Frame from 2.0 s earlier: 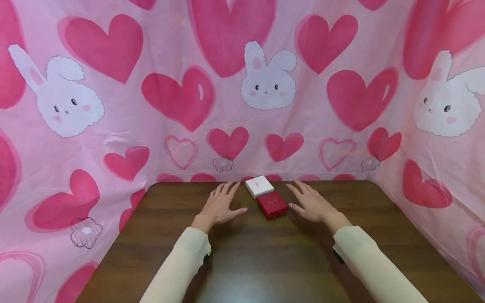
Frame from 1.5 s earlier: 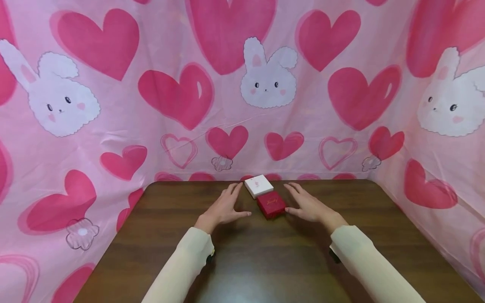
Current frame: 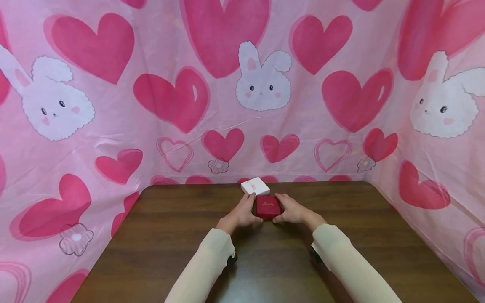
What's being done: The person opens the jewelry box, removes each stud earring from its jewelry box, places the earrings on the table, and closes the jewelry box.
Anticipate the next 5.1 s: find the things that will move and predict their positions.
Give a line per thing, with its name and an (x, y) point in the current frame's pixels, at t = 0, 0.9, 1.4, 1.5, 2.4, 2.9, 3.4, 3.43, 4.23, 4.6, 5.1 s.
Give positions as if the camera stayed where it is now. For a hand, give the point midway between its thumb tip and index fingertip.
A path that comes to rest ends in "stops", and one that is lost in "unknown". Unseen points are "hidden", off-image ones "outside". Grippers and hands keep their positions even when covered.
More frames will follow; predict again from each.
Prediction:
red jewelry box lid with gold lettering: (268, 205) (266, 207) (266, 206) (267, 206) (264, 214) (262, 222) (260, 228) stops
red jewelry box base with black insert: (268, 215) (266, 218) (266, 217) (267, 217) (264, 225) (262, 234) (260, 240) (260, 240) (257, 242) stops
left hand: (259, 207) (259, 211) (259, 209) (259, 209) (256, 218) (254, 225) (252, 232) stops
right hand: (274, 209) (274, 211) (273, 209) (273, 209) (271, 218) (270, 226) (269, 233) (269, 233) (257, 233) stops

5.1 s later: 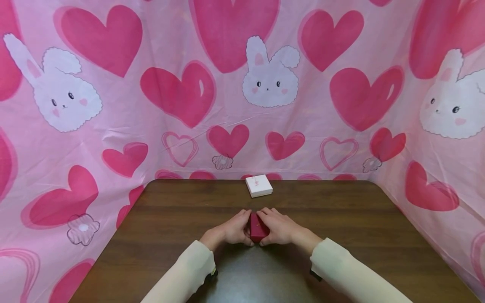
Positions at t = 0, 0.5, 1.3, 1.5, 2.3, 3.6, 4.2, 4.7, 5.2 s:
red jewelry box lid with gold lettering: (261, 226) (262, 226) (263, 226) (263, 225) (263, 225) (269, 222) (275, 221) (278, 220) (281, 219)
red jewelry box base with black insert: (258, 240) (258, 240) (259, 240) (259, 240) (259, 240) (259, 233) (262, 231) stops
right hand: (257, 231) (258, 231) (259, 230) (259, 230) (260, 229) (264, 226) (271, 226) (274, 225) (278, 223)

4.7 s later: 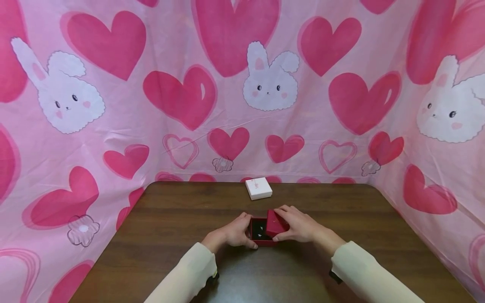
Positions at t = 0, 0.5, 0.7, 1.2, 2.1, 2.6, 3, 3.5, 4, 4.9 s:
red jewelry box lid with gold lettering: (277, 222) (281, 222) (283, 220) (288, 217) (297, 204) (300, 206) (301, 207) stops
right hand: (274, 227) (278, 225) (280, 224) (286, 221) (295, 207) (299, 210) (300, 211) (301, 210) (303, 207) (285, 215)

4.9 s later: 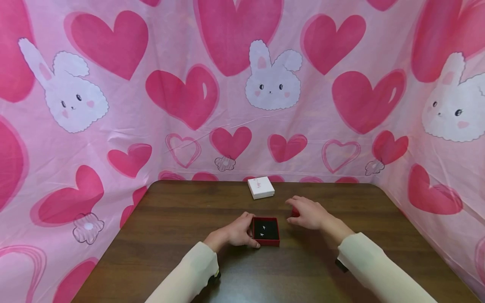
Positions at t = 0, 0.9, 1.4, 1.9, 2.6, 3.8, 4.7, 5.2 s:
right hand: (287, 214) (273, 227) (267, 229) (264, 233) (264, 233) (265, 231) (271, 233) (272, 235)

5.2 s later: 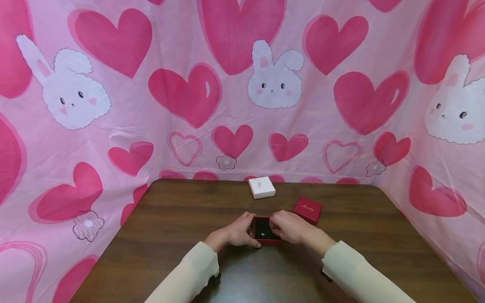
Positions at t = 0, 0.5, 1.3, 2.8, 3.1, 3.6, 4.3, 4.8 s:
silver stud earring: (271, 227) (271, 231) (267, 248) (267, 261) stops
right hand: (273, 236) (273, 239) (268, 254) (270, 247) (269, 240) (264, 235) (262, 238) (262, 238)

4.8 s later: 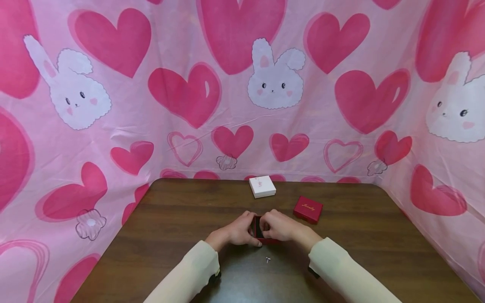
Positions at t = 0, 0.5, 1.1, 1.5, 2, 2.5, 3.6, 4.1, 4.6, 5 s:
silver stud earring: (264, 232) (265, 231) (266, 232) (266, 231) (267, 230) (269, 228) (269, 236) (271, 242) (271, 248) (272, 251)
right hand: (262, 237) (263, 236) (266, 237) (266, 236) (267, 233) (268, 232) (270, 242) (273, 248) (273, 255) (273, 258)

